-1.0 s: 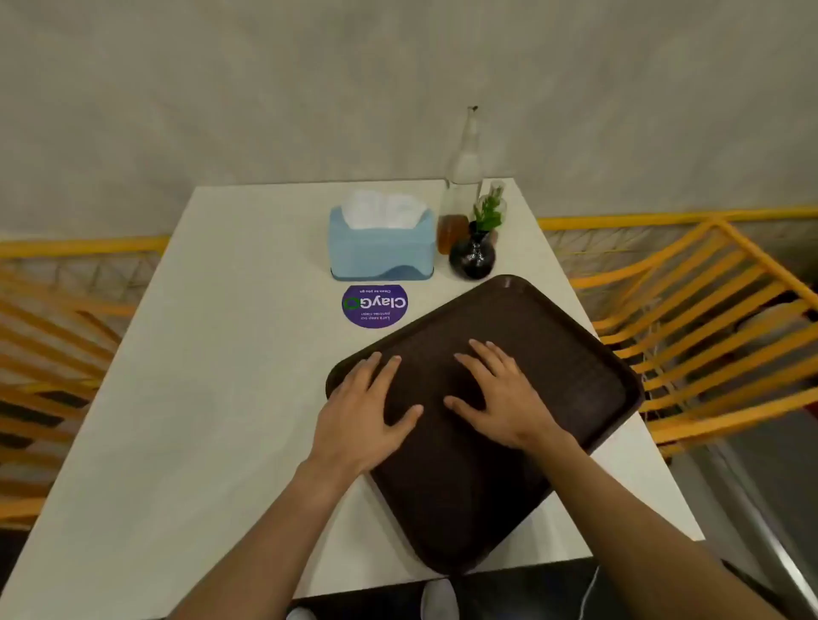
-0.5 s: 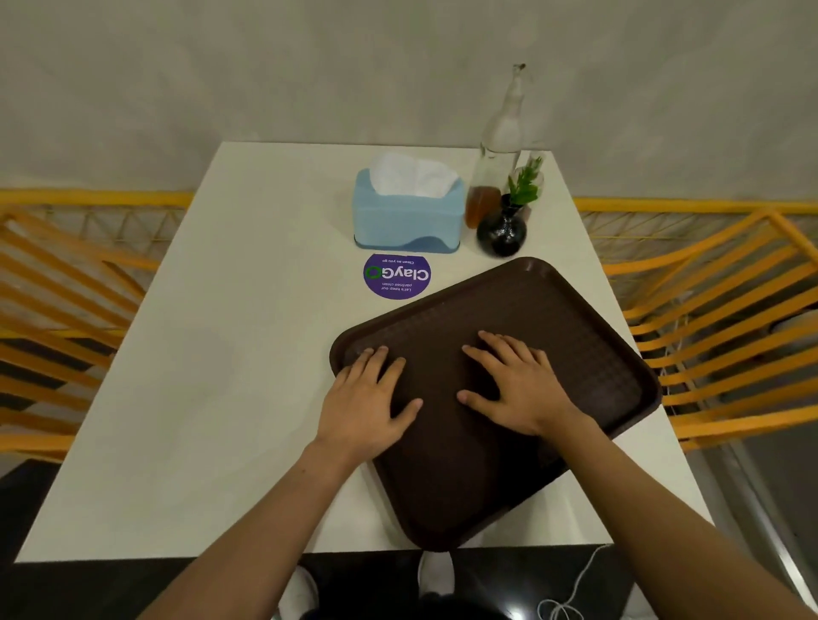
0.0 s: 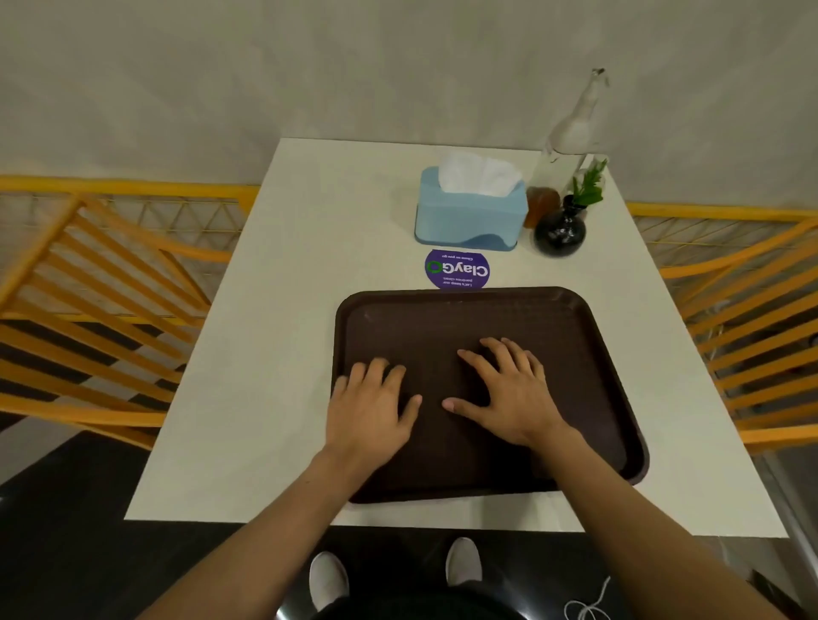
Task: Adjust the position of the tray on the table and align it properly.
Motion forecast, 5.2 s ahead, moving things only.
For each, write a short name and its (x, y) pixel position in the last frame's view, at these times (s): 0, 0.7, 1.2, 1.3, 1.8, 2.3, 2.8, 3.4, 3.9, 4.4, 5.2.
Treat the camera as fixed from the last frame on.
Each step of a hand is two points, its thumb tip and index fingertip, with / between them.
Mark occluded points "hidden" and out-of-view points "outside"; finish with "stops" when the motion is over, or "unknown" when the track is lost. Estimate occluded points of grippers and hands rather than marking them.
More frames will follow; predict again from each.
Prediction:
dark brown plastic tray: (476, 385) (401, 389) (387, 389) (388, 384) (381, 379) (362, 353) (352, 343) (356, 328) (355, 330) (350, 335) (346, 312)
left hand: (416, 395)/(398, 368) (326, 413)/(318, 362) (301, 366)/(295, 330) (292, 354)/(276, 321) (301, 384)/(253, 351) (279, 333)/(251, 291) (249, 340)/(220, 301) (262, 328)/(229, 287) (261, 328)/(228, 287) (261, 331)/(226, 290) (363, 252)/(331, 209)
right hand: (448, 398)/(462, 351) (428, 329)/(428, 315) (437, 326)/(438, 304) (439, 327)/(440, 306) (422, 334)/(427, 295) (404, 331)/(425, 299) (381, 348)/(418, 315) (383, 336)/(419, 305) (381, 337)/(418, 306) (381, 339)/(418, 308) (499, 238)/(534, 219)

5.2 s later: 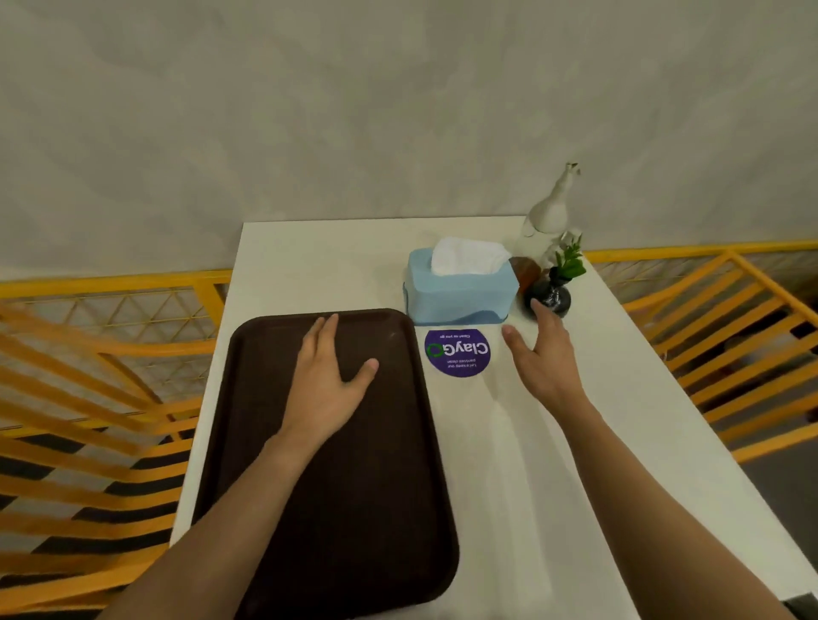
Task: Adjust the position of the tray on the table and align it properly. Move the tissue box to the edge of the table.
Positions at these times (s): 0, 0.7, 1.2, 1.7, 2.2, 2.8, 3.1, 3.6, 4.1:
light blue tissue box: (461, 284) (465, 281) (436, 263) (367, 253) (280, 248) (285, 234) (286, 219) stops
left hand: (374, 359)/(330, 313) (459, 295)/(419, 265) (426, 275)/(390, 252) (354, 265)/(325, 245) (258, 262)/(224, 237) (262, 244)/(239, 219) (262, 227)/(239, 206) (265, 225)/(244, 211) (263, 225)/(244, 214)
right hand: (507, 326)/(534, 301) (505, 300)/(510, 283) (482, 275)/(480, 269) (407, 266)/(411, 255) (319, 264)/(332, 248) (313, 247)/(330, 227) (312, 239)/(330, 219) stops

